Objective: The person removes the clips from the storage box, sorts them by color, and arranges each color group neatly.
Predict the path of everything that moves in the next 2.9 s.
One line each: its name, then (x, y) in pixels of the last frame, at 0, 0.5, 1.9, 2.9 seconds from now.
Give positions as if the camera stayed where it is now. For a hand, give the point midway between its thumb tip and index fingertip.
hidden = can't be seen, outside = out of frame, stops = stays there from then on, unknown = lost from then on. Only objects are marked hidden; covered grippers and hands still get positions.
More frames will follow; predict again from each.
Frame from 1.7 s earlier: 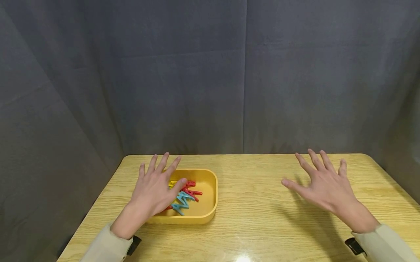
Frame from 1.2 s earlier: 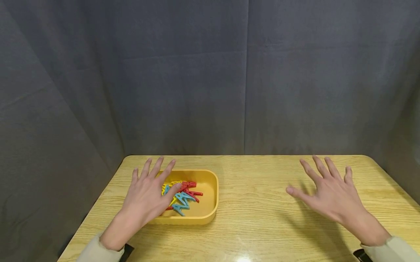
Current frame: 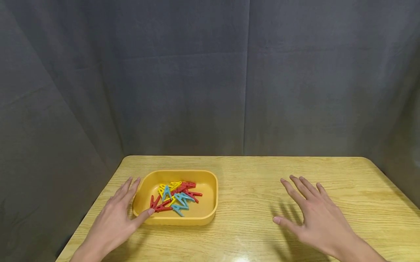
left hand: (152, 189) (151, 192) (151, 196) (148, 197)
right hand: (275, 194) (259, 195) (217, 190) (197, 190)

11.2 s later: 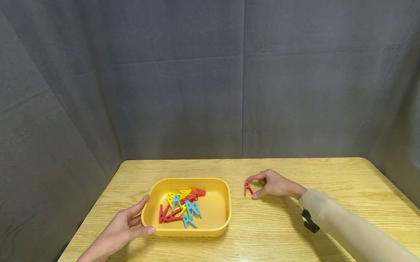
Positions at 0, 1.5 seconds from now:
right hand: (248, 185) (213, 187)

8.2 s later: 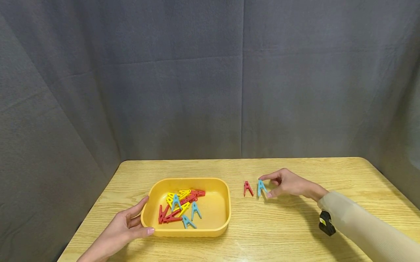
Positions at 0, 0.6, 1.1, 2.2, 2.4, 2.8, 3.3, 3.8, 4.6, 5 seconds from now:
light blue plastic clip: (261, 188) (261, 188) (260, 189) (256, 204) (253, 207) stops
right hand: (261, 184) (260, 183) (259, 185) (256, 198) (253, 202) (251, 204) (250, 205) (250, 205) (243, 197) (219, 196)

